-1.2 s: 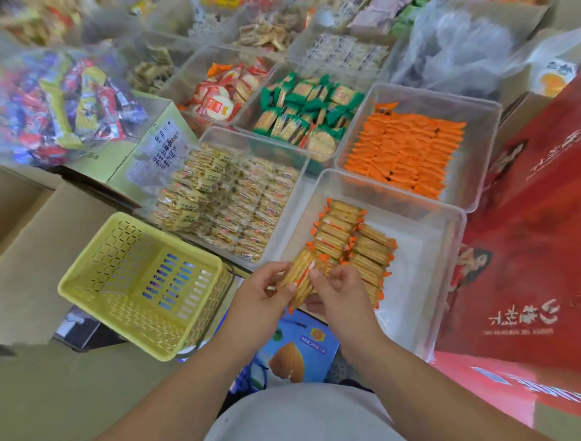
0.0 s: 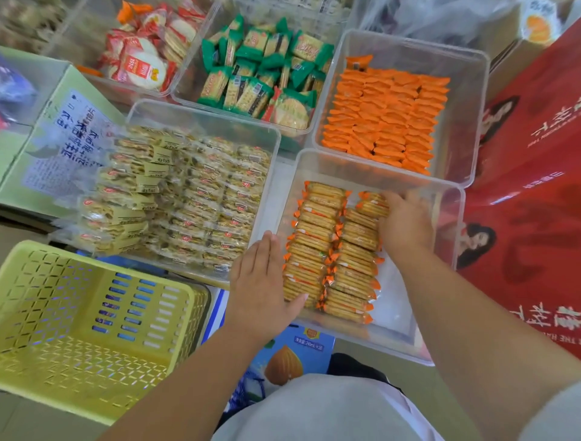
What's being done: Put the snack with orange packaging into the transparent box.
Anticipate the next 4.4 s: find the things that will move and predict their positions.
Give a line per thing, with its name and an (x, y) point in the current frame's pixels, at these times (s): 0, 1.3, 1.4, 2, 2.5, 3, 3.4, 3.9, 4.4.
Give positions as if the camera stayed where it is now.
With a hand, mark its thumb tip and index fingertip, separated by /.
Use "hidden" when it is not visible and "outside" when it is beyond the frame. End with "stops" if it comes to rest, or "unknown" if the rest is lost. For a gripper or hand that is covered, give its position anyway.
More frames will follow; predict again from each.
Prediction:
left hand: (308, 291)/(268, 233) (297, 293)/(268, 244) (296, 293)/(268, 243) (295, 290)/(268, 245) (293, 290)/(269, 246) (293, 290)/(268, 245) (292, 289)/(266, 243) (294, 290)/(267, 243) (305, 284)/(269, 233)
right hand: (394, 220)/(384, 198) (391, 205)/(402, 206) (389, 211)/(399, 209) (309, 243)/(318, 207) (292, 249)/(299, 213) (334, 236)/(353, 208) (379, 216)/(397, 204) (379, 214)/(397, 213) (360, 253)/(368, 259)

